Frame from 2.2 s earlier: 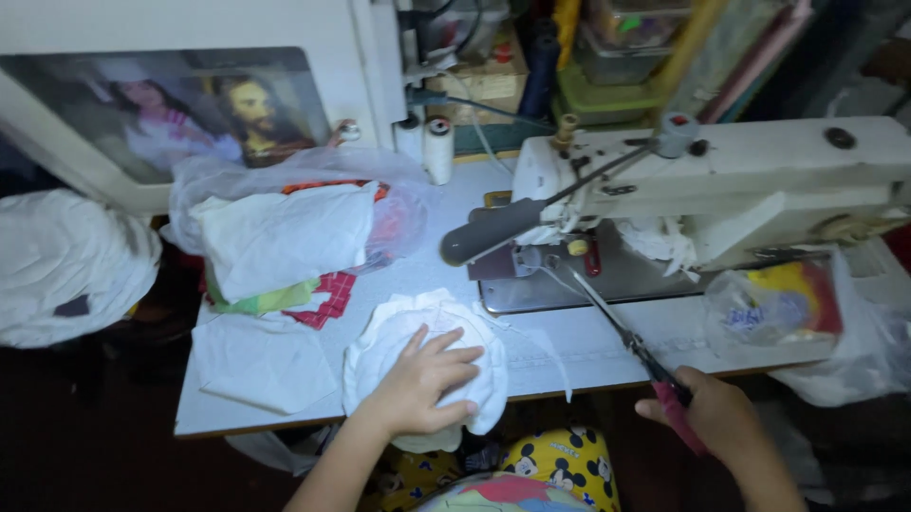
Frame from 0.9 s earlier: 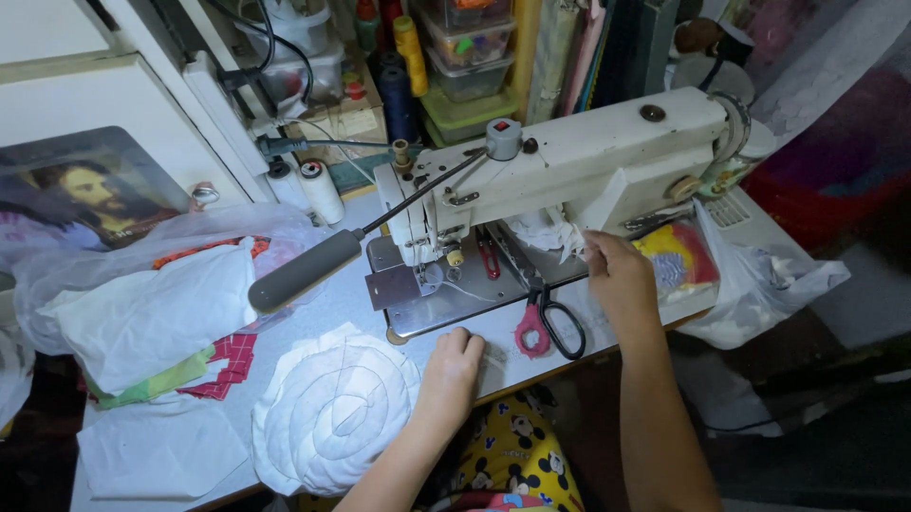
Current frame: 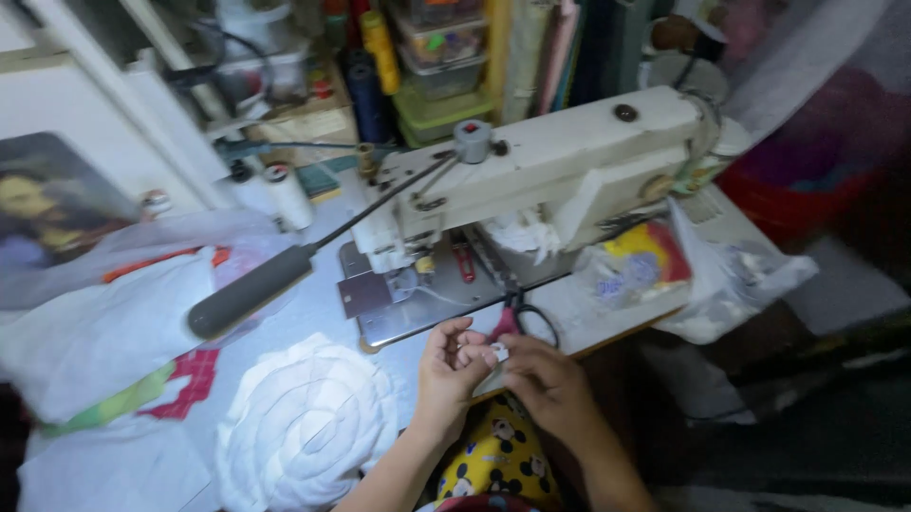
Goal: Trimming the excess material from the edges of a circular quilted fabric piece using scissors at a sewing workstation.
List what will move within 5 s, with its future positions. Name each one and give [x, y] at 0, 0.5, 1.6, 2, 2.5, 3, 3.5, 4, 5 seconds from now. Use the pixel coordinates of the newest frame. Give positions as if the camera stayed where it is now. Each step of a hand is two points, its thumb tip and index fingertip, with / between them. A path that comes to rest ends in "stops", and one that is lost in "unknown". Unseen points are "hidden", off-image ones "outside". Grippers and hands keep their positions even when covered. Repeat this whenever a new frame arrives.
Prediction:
scissors with pink and black handles: [511, 296] [511, 296] [511, 296] [511, 300] [540, 326] [557, 352] [502, 414] [459, 423] [461, 422]
thin white fabric strip: [498, 353] [570, 359] hidden hidden hidden hidden hidden hidden hidden
left hand: [491, 354]/[471, 325] [530, 364]/[508, 327] [365, 422]/[336, 384] [366, 441]/[352, 386] [315, 448]/[307, 411] [353, 426]/[323, 376] [377, 447]/[361, 384] [369, 465]/[361, 411] [366, 478]/[361, 421]
right hand: [505, 373]/[503, 369] [577, 358]/[585, 356] unknown

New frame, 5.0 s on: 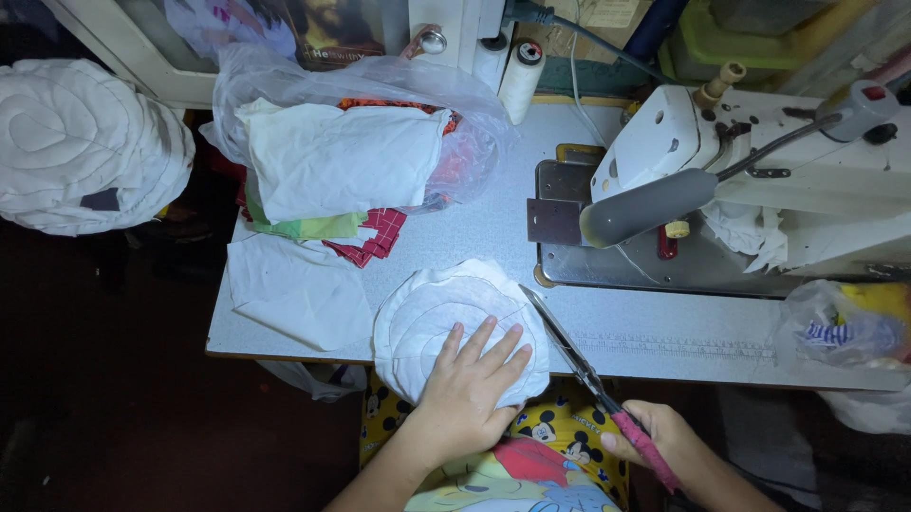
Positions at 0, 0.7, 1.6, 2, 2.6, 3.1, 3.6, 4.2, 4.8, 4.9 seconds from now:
scissors with pink and black handles: [595, 388] [585, 377] [607, 405] [583, 395] [616, 419] [585, 386] [590, 384] [594, 385] [581, 363] [583, 363]
left hand: [519, 406]/[529, 352] [514, 413]/[530, 360] [432, 382]/[482, 361] [442, 382]/[492, 354] [492, 401]/[527, 372] [498, 413]/[530, 386] [492, 413]/[525, 389] [478, 417]/[515, 401] [471, 425]/[507, 418] [470, 425]/[505, 418]
right hand: [599, 440]/[613, 444] [590, 420]/[611, 425] [637, 456]/[627, 467] [624, 432]/[608, 462] [652, 475]/[645, 495] [602, 434]/[586, 433] [595, 433]/[600, 436] [607, 435]/[608, 438] [592, 415]/[617, 418] [594, 418]/[623, 419]

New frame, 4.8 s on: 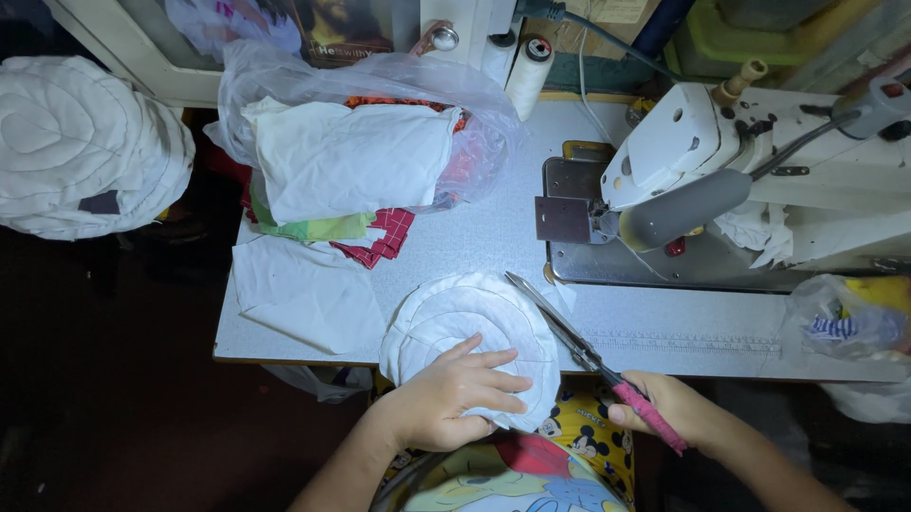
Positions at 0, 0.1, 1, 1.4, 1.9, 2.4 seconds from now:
round white quilted fabric piece: [470, 350] [470, 350] [461, 337] [458, 331] [449, 316] [446, 318]
scissors with pink and black handles: [592, 360] [595, 360] [691, 371] [740, 284] [723, 287] [723, 287]
left hand: [487, 425]/[523, 417] [487, 425]/[521, 417] [477, 412]/[518, 397] [473, 394]/[500, 363] [453, 376]/[474, 341] [451, 367]/[465, 335]
right hand: [604, 411]/[628, 413] [606, 414]/[635, 414] [681, 426]/[718, 423] [708, 311]/[748, 324] [590, 331]/[571, 286] [625, 352]/[596, 348]

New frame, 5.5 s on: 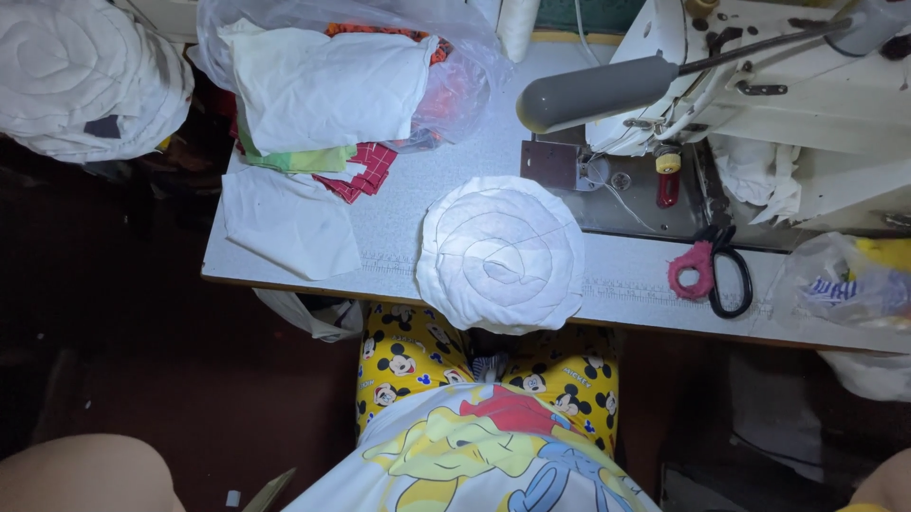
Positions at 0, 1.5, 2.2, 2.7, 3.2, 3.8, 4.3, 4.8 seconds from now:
round white quilted fabric piece: [501, 255] [501, 255] [501, 255] [501, 255] [501, 255] [507, 254] [504, 253] [486, 244]

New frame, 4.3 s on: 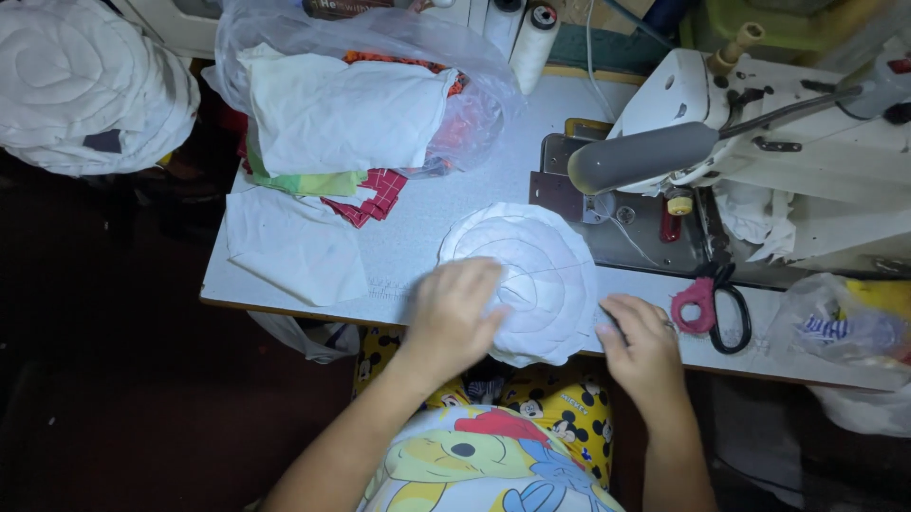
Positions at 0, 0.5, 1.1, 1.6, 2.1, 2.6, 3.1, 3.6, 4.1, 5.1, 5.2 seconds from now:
round white quilted fabric piece: [518, 282] [498, 271] [470, 304] [462, 292] [458, 291] [430, 305] [405, 312] [161, 237] outside [3, 54] [13, 57]
left hand: [508, 310]/[506, 269] [495, 347]/[529, 291] [352, 279]/[422, 264] [376, 280]/[390, 274] [386, 306]/[360, 247] [330, 297]/[401, 270] [310, 323]/[322, 275] [124, 265]/[99, 234] outside [42, 35]/[52, 35] [87, 64]/[77, 40]
right hand: [603, 321]/[604, 307] [658, 366]/[657, 361] [531, 291]/[527, 247] [511, 268]/[509, 236] [504, 261]/[501, 231] [492, 336]/[478, 353] [456, 285]/[455, 240] [317, 176]/[281, 176] [284, 217]/[266, 207] stops

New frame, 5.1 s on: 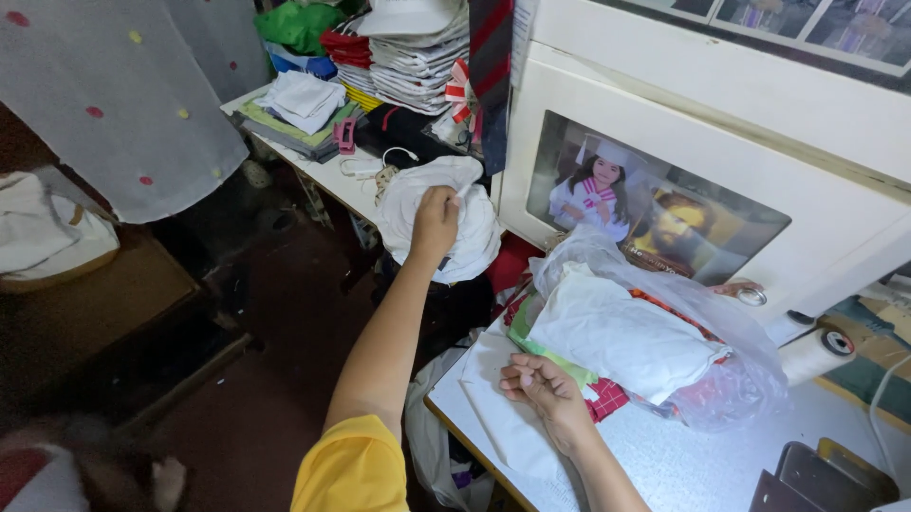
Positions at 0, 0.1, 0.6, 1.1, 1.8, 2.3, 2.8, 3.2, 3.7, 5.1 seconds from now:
left hand: [457, 204]/[461, 206] [465, 224]/[469, 211] [447, 238]/[456, 227] [438, 243]/[451, 241] [457, 245]/[460, 248] [440, 235]/[452, 237] [443, 235]/[453, 233] [455, 248]/[457, 251] [464, 256]/[459, 253] [387, 219]/[393, 234]

